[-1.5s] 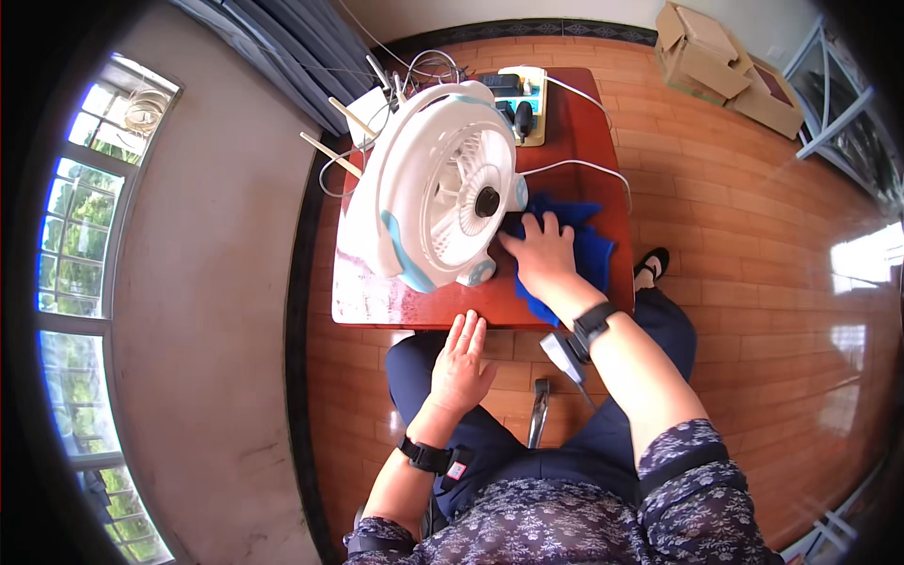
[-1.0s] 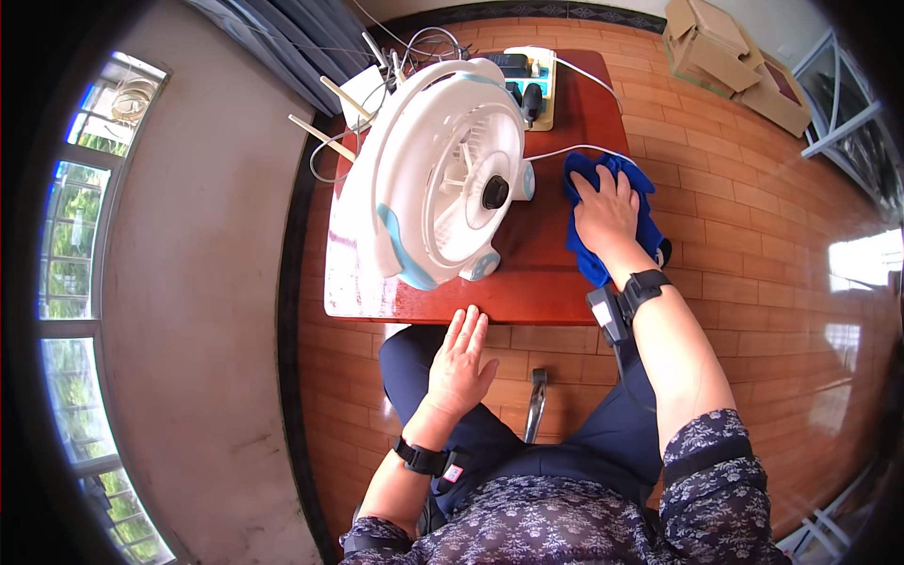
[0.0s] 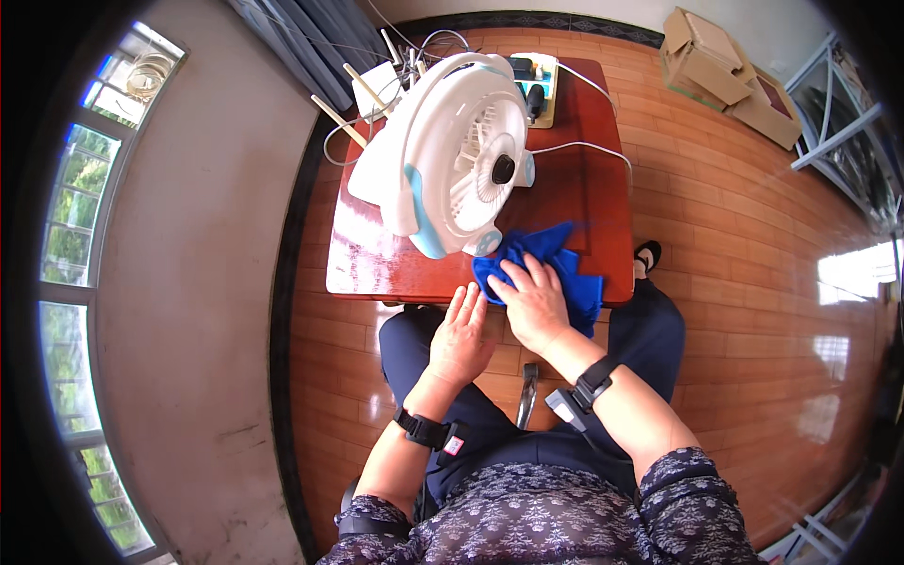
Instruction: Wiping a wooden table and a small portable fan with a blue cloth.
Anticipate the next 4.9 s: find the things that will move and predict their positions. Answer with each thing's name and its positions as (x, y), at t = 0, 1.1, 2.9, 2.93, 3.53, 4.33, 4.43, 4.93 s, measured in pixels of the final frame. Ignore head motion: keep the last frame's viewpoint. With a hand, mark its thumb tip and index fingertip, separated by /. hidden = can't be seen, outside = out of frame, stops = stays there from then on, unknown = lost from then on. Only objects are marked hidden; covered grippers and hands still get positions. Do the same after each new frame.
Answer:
blue cloth: (544, 271) (604, 275) (361, 284) (359, 281) (414, 272) (341, 270) (349, 270) (489, 287)
left hand: (491, 339)/(478, 291) (408, 313)/(387, 288) (384, 317)/(354, 281) (377, 313)/(346, 276) (434, 288)/(419, 257) (342, 264)/(319, 260) (358, 272)/(337, 262) (499, 313)/(489, 279)
right hand: (514, 299)/(498, 277) (584, 296)/(571, 269) (586, 290)/(590, 261) (597, 289)/(601, 262) (628, 267)/(636, 244) (658, 319)/(663, 299) (648, 321)/(654, 302) (650, 334)/(656, 315)

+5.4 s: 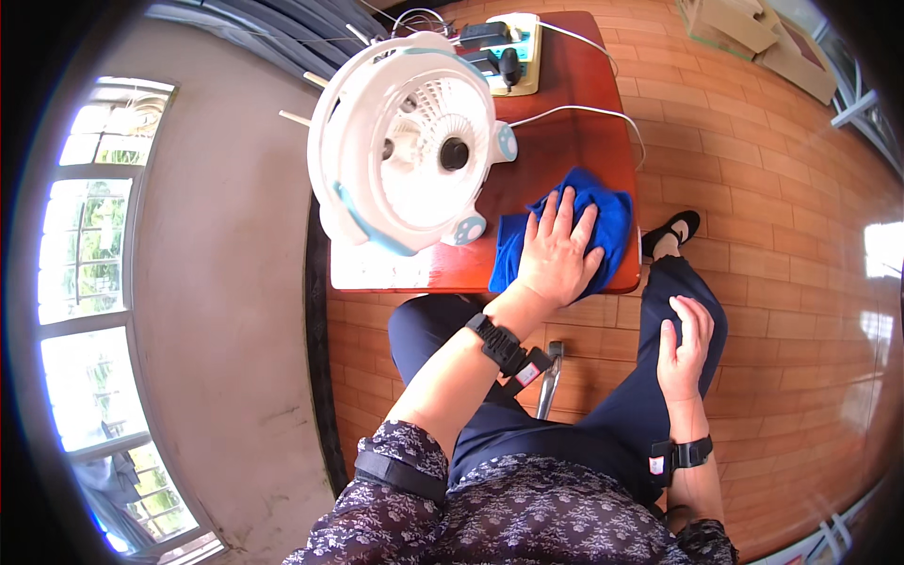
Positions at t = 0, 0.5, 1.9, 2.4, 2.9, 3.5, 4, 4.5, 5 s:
blue cloth: (568, 230) (593, 164) (599, 253) (456, 271) (367, 279) (547, 260) (661, 326) (639, 285) (720, 255)
left hand: (598, 252)/(590, 207) (624, 176)/(619, 142) (619, 281)/(623, 244) (462, 297)/(462, 270) (364, 271)/(343, 276) (586, 292)/(542, 259) (664, 346)/(659, 306) (545, 300)/(535, 260) (550, 300)/(540, 261)
right hand: (669, 322)/(674, 301) (681, 319)/(685, 297) (674, 338)/(676, 317) (649, 348)/(648, 330) (626, 331)/(623, 314) (667, 351)/(662, 334) (671, 336)/(677, 305) (636, 276)/(673, 257) (730, 241)/(740, 236)

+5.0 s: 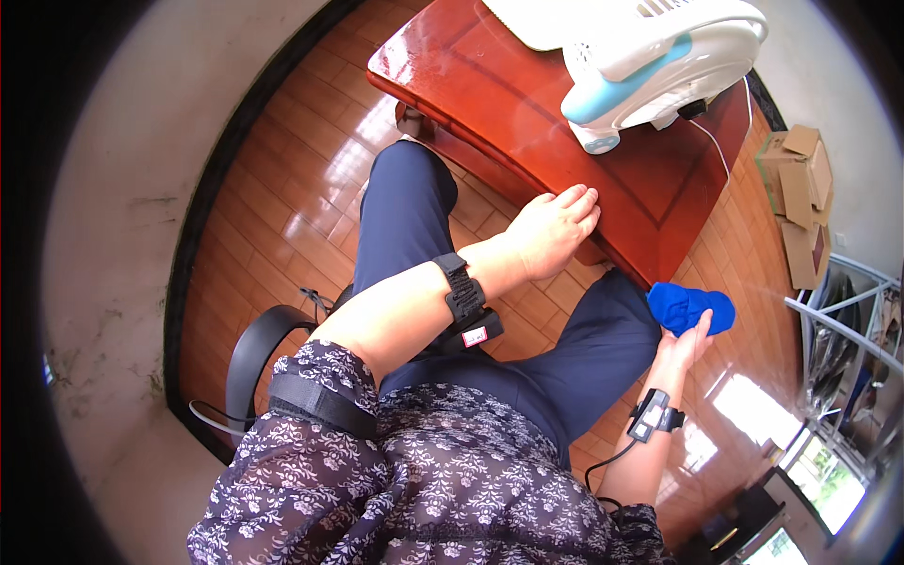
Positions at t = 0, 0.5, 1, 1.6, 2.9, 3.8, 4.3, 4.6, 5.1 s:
blue cloth: (691, 308) (663, 275) (632, 300) (694, 300) (683, 241) (661, 231) (663, 216) (664, 209) (659, 218)
left hand: (573, 241)/(594, 206) (577, 243)/(601, 209) (579, 244)/(604, 210) (582, 245)/(605, 212) (550, 256)/(582, 229) (546, 228)/(562, 210) (657, 252)/(676, 231) (640, 232)/(656, 218) (386, 224)/(374, 221)
right hand: (709, 307)/(709, 308) (642, 289)/(682, 279) (647, 294)/(658, 290) (688, 297)/(704, 290) (669, 240)/(702, 230) (643, 235)/(679, 222) unknown

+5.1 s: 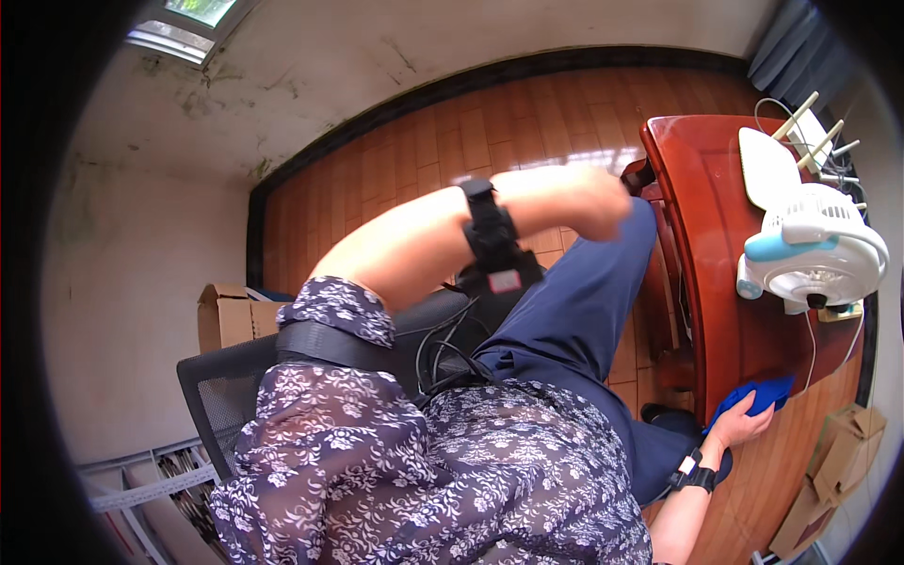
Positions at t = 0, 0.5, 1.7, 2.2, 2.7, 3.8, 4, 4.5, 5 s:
left hand: (606, 236)/(593, 226) (510, 270)/(507, 268) (481, 316)/(482, 319) (499, 289)/(507, 285) (556, 244)/(551, 228) (497, 308)/(488, 303) (626, 315)/(640, 305) (645, 318)/(651, 307) (636, 325)/(640, 318)
right hand: (756, 391)/(774, 400) (752, 395)/(771, 404) (743, 387)/(765, 398) stops

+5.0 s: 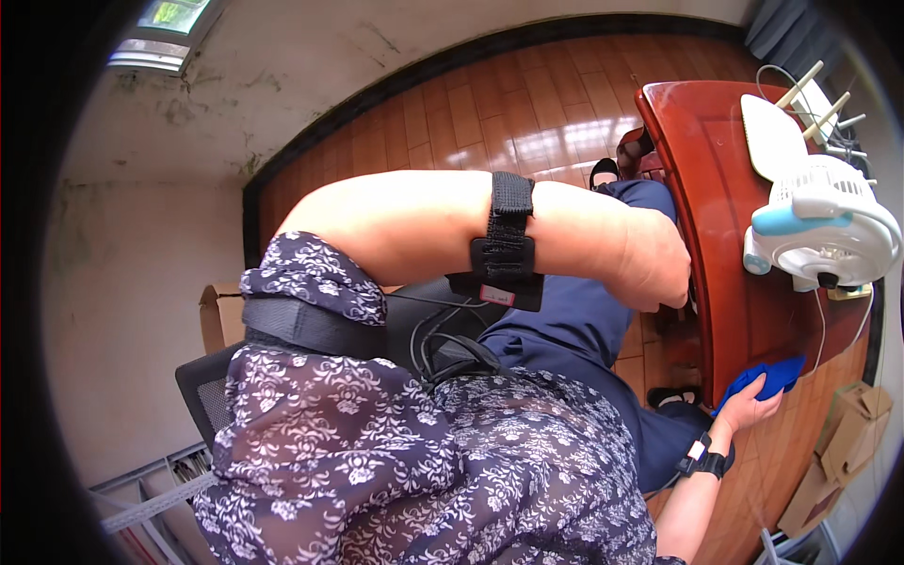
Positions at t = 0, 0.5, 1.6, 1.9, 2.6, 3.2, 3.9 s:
blue cloth: (760, 379) (762, 379) (753, 399) (746, 407) (761, 397) (761, 399) (769, 387)
left hand: (645, 302)/(648, 294) (630, 293)/(632, 288) (702, 364)/(743, 364) (672, 361)/(698, 362) (680, 367)/(727, 362) (657, 359)/(710, 357) (675, 345)/(727, 339)

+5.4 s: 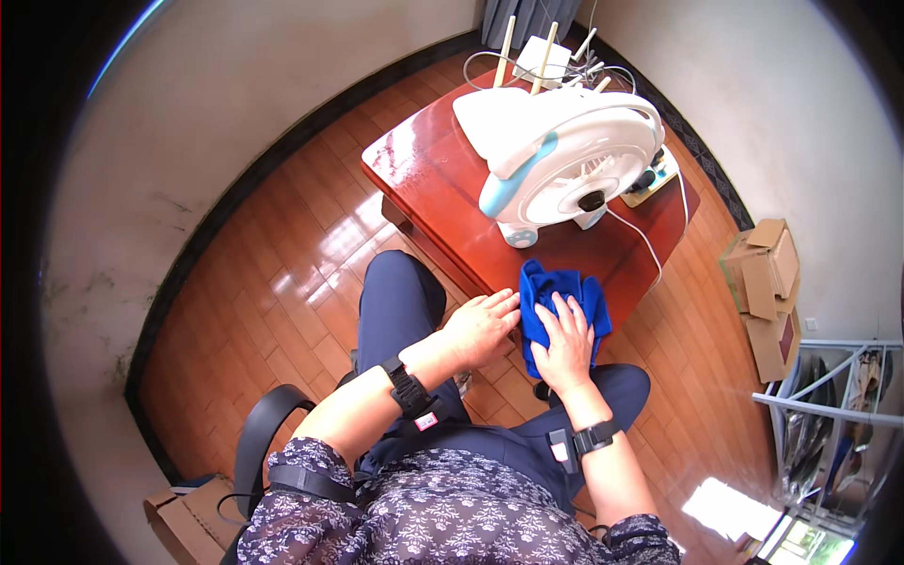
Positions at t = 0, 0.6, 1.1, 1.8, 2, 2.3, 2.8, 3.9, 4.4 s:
blue cloth: (564, 309) (559, 299) (584, 301) (545, 295) (601, 302) (564, 305) (596, 310) (605, 318) (592, 341)
left hand: (500, 345)/(516, 308) (481, 329)/(476, 314) (472, 341)/(475, 323) (480, 337)/(484, 318) (477, 330)/(482, 310) (486, 341)/(490, 324) (490, 338)/(488, 319) (539, 357)/(550, 310) unknown
right hand: (537, 344)/(539, 308) (531, 331)/(530, 294) (548, 318)/(560, 289) (514, 324)/(521, 300) (571, 297)/(585, 279) (531, 330)/(540, 302) (566, 324)/(579, 298) (592, 325)/(612, 307) (584, 343)/(607, 330)

